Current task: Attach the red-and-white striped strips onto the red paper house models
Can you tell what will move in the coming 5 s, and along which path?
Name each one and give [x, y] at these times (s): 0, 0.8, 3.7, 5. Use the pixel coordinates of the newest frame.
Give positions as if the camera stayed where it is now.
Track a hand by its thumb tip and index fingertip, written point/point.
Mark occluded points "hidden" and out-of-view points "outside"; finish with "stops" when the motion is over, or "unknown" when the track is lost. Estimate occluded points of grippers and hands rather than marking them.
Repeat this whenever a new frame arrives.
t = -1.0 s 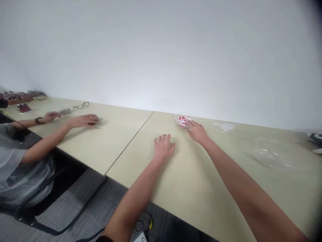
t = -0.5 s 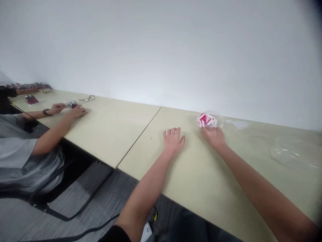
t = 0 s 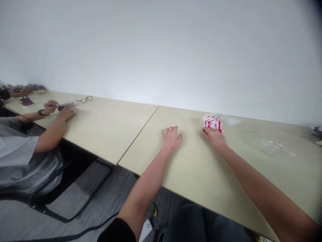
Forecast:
red paper house model: hidden hidden [266, 184] [233, 170]
left hand: [181, 135]/[176, 127] [181, 135]/[177, 128] [232, 150]/[230, 145] [230, 149]/[221, 142]
right hand: [202, 134]/[203, 131] [206, 140]/[204, 137] [259, 197]/[259, 168] [234, 154]/[232, 151]

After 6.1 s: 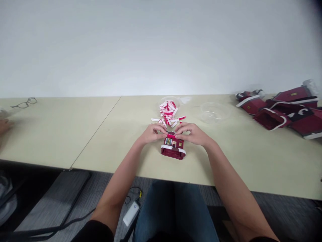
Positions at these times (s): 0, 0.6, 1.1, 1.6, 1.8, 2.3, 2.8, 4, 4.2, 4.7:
red paper house model: [174, 146] [175, 146] [175, 145] [178, 148] [177, 147] [73, 129] [51, 121] hidden hidden hidden
red paper house model: [272, 119] [272, 119] [272, 119] [272, 119] [272, 119] [278, 121] [270, 124] [164, 143] stops
red-and-white striped strip: hidden hidden hidden hidden hidden hidden [154, 125] [163, 126] [164, 126] [162, 130]
left hand: [169, 137]/[167, 136] [169, 137]/[167, 137] [168, 138]/[164, 139] [184, 159]/[175, 139] [180, 151]/[169, 139] [100, 125]/[87, 115] [149, 128]/[151, 122] [163, 127]/[163, 125] [163, 127]/[163, 124] [160, 135]/[160, 129]
right hand: [176, 137]/[175, 138] [176, 139]/[175, 139] [175, 139]/[176, 140] [175, 139]/[174, 140] [189, 140]/[187, 134] [276, 129]/[290, 120] [279, 129]/[282, 126] [165, 125]/[165, 123] [166, 125]/[165, 125] [166, 131]/[164, 129]

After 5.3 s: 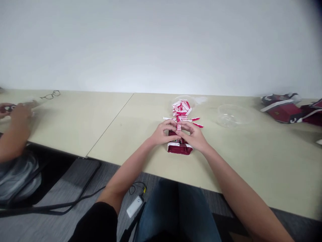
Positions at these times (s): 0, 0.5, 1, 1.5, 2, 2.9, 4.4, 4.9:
red paper house model: [180, 143] [180, 143] [179, 142] [181, 140] [181, 140] [176, 140] [63, 110] [63, 110]
red paper house model: outside outside outside outside outside hidden [286, 152] [184, 139]
red-and-white striped strip: [179, 126] [176, 125] [179, 131] [178, 132] [176, 132] [176, 133] hidden hidden
left hand: [181, 138]/[177, 135] [177, 130]/[174, 123] [178, 130]/[171, 132] [176, 133]/[172, 133] [172, 132]/[174, 132] [164, 135]/[173, 135] [188, 132]/[184, 119] [180, 140]/[183, 130]
right hand: [177, 131]/[177, 125] [177, 131]/[173, 123] [178, 132]/[175, 130] [181, 133]/[179, 133] [182, 134]/[182, 136] [187, 136]/[179, 138] [260, 149]/[259, 153] [179, 154]/[180, 151]

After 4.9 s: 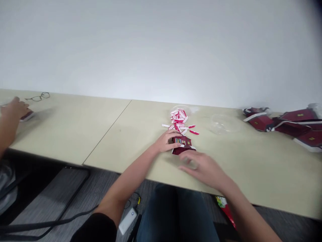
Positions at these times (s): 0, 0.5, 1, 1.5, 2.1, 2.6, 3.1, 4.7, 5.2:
red paper house model: [183, 145] [182, 148] [185, 148] [186, 147] [190, 145] [191, 145] [192, 145] [7, 113] [7, 113]
red paper house model: [260, 122] [260, 122] [260, 122] [260, 122] [260, 122] [260, 122] [260, 122] hidden [189, 150]
red-and-white striped strip: [194, 132] [192, 133] [189, 127] [185, 134] [183, 138] [183, 138] [184, 139] hidden hidden
left hand: [181, 145]/[182, 136] [179, 139]/[178, 133] [189, 129]/[186, 126] [184, 133]/[181, 135] [182, 138]/[177, 139] [181, 138]/[177, 140] [191, 151]/[180, 138] [170, 133]/[165, 121] [185, 150]/[180, 132]
right hand: [181, 158]/[182, 156] [193, 134]/[192, 134] [190, 130]/[189, 127] [188, 134]/[184, 133] [187, 138]/[184, 139] stops

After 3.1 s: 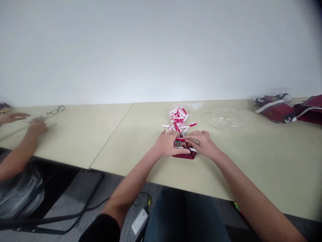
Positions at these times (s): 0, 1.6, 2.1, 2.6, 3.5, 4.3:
red paper house model: [184, 148] [26, 130] [26, 130] [26, 130] hidden hidden
red paper house model: [278, 112] hidden [187, 152] [176, 148] stops
red-and-white striped strip: hidden hidden hidden [185, 131] [176, 137] [174, 140]
left hand: [190, 153]/[179, 139] [169, 135]/[164, 122] [183, 152]/[179, 132] [176, 143]/[168, 141] [172, 136]/[174, 136] [171, 140]/[172, 139]

